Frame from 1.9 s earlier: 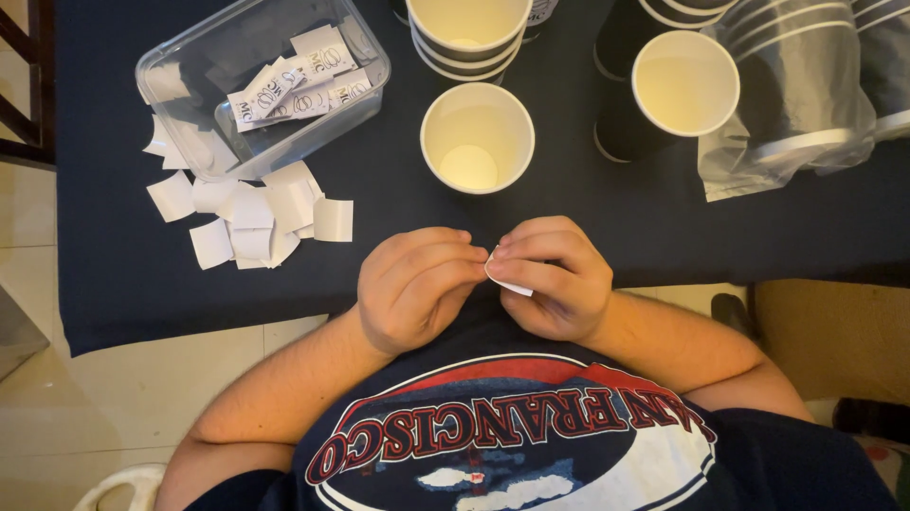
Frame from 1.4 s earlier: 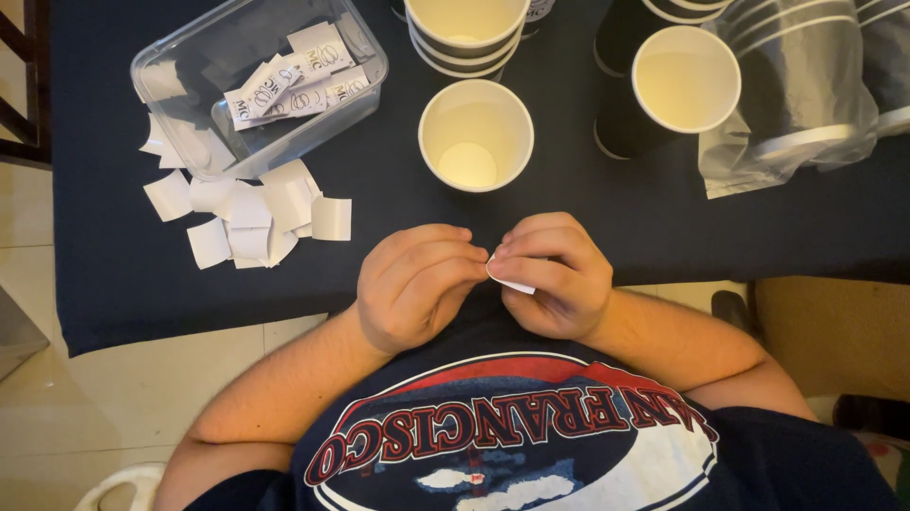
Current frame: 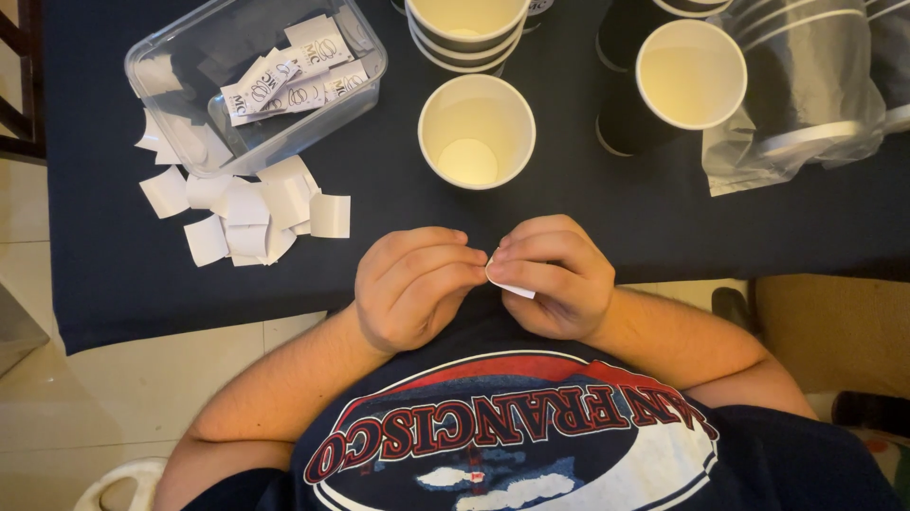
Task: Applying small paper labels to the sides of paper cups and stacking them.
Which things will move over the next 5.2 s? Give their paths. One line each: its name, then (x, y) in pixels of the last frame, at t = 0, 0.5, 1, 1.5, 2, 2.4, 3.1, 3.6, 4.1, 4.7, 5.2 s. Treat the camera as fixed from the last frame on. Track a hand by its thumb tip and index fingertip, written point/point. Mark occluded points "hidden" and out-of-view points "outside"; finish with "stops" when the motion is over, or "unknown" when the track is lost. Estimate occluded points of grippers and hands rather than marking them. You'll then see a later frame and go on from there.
black paper cup: (476, 135) (476, 135) (476, 135) (476, 135) (476, 135) (476, 135) (476, 135) (480, 150) (489, 215) (472, 231) (459, 220)
white MC logo label: (510, 287) (513, 285) (510, 284) (510, 284) (508, 288) (493, 296) (600, 207) (604, 239) (558, 300) (553, 305) (514, 277)
left hand: (491, 255)/(484, 265) (495, 258)/(487, 263) (491, 259)/(481, 263) (490, 266)/(481, 265) (480, 260)/(481, 262) (489, 280)/(487, 273) (280, 200)/(290, 184) (500, 210)/(443, 101) (446, 227)/(493, 178) (427, 248)/(492, 190) (457, 240)/(491, 185)
right hand: (502, 275)/(489, 271) (505, 275)/(492, 268) (501, 274)/(489, 268) (498, 275)/(490, 269) (501, 295)/(490, 272) (498, 285)/(492, 270) (615, 208)/(640, 207) (619, 238)/(628, 215) (581, 301)/(566, 287) (566, 289)/(560, 284) (521, 273)/(538, 204)

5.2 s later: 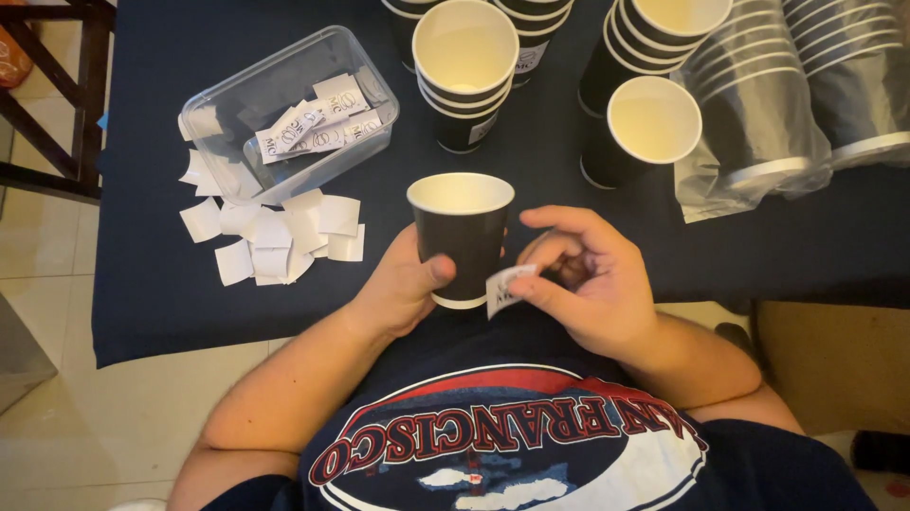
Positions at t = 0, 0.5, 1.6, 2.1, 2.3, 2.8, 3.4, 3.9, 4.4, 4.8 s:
black paper cup: (461, 237) (470, 232) (475, 254) (487, 266) (491, 268) (403, 107) (469, 39) stops
black paper cup: (643, 132) (643, 132) (643, 132) (643, 132) (643, 132) (643, 132) (632, 155) (529, 178) stops
white MC logo label: (509, 287) (494, 268) (496, 296) (493, 294) (504, 303) (461, 162) hidden hidden hidden hidden
left hand: (459, 253)/(489, 209) (435, 227)/(476, 193) (457, 268)/(470, 208) (455, 255)/(508, 228) (467, 266)/(500, 222) (432, 170)/(376, 60) (497, 97)/outside (349, 255)/(338, 200) (297, 187)/(302, 155) (274, 146)/(302, 129)
right hand: (515, 283)/(529, 223) (498, 266)/(534, 243) (472, 291)/(536, 237) (478, 319)/(551, 258) (485, 314)/(560, 240) (657, 172)/(751, 128) (607, 186)/(710, 92) (512, 221)/(591, 126) (513, 216)/(585, 142) (515, 220)/(583, 149)

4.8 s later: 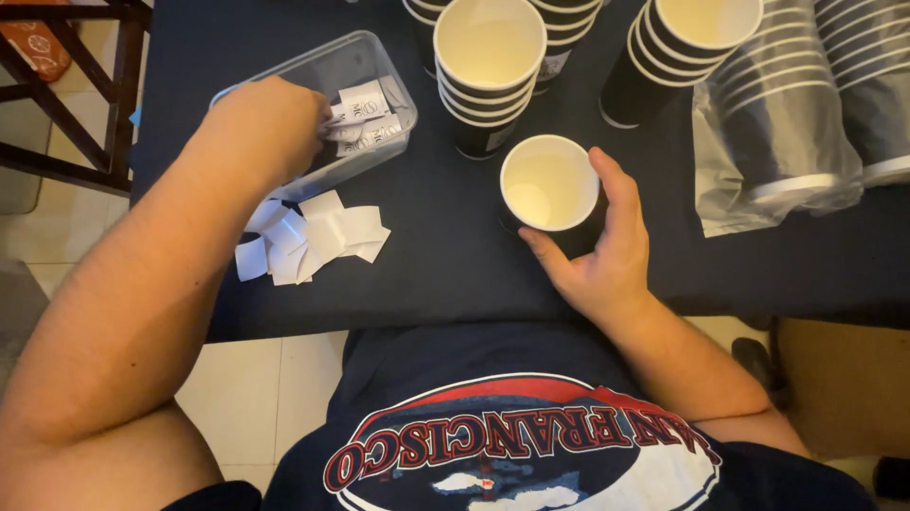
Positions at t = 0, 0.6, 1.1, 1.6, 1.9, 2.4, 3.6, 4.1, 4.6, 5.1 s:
black paper cup: (549, 190) (571, 181) (586, 171) stops
white MC logo label: hidden hidden hidden hidden (473, 249) (489, 247) (498, 283) (495, 294) stops
small bunch of MC logo labels: hidden (294, 70) (481, 222) (464, 222) stops
left hand: (294, 147)/(322, 130) (283, 107)/(284, 96) (483, 254)/(459, 232) (459, 243)/(476, 233) (467, 245)/(472, 239) (478, 243)/(471, 245) (472, 258)/(473, 262) (459, 261)/(474, 270) stops
right hand: (528, 227)/(599, 158) (547, 216)/(633, 148) (564, 204)/(645, 139) (510, 277)/(535, 249) (474, 255)/(467, 236) (486, 251)/(483, 241) (483, 279)/(483, 275) (486, 292)/(481, 283) stops

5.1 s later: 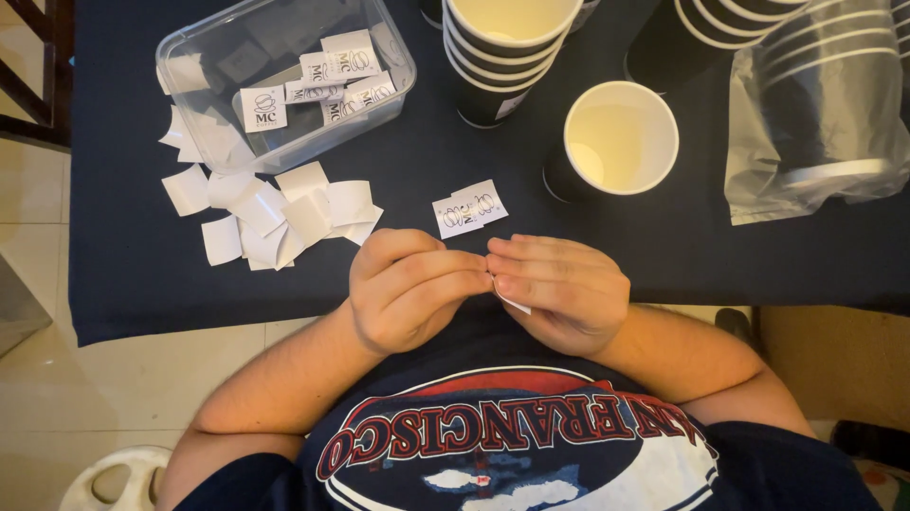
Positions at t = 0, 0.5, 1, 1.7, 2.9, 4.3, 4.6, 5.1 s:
black paper cup: (611, 145) (611, 145) (611, 145) (611, 145) (611, 145) (634, 153) (587, 264) (507, 222)
white MC logo label: (512, 301) (513, 299) (508, 301) (516, 298) (508, 304) (663, 209) (670, 362) (580, 269)
left hand: (472, 258)/(485, 273) (490, 266)/(490, 268) (463, 255)/(484, 274) (491, 278)/(489, 277) (499, 287)/(481, 278) (602, 221)/(590, 112) (591, 358)/(615, 229) (508, 221)/(515, 164)
right hand: (500, 294)/(493, 288) (501, 289)/(493, 285) (499, 298)/(490, 289) (505, 294)/(499, 286) (518, 298)/(500, 284) (695, 207)/(682, 195) (683, 353)/(670, 346) (586, 266)/(600, 243)

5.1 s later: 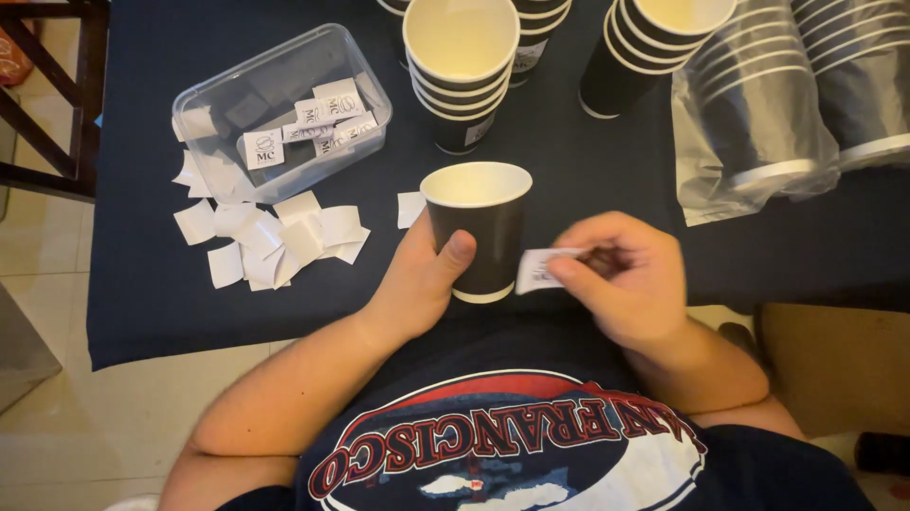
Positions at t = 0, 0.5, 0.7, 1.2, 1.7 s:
black paper cup: (478, 230) (480, 225) (478, 221) (471, 213) (485, 233)
white MC logo label: (547, 270) (513, 264) (514, 262) (518, 251) (522, 274)
left hand: (471, 224)/(483, 181) (471, 236)/(458, 171) (476, 244)/(457, 175) (493, 264)/(442, 179) (480, 271)/(462, 198)
right hand: (552, 266)/(563, 245) (516, 267)/(552, 248) (516, 266)/(556, 253) (512, 260)/(561, 247) (519, 267)/(570, 230)

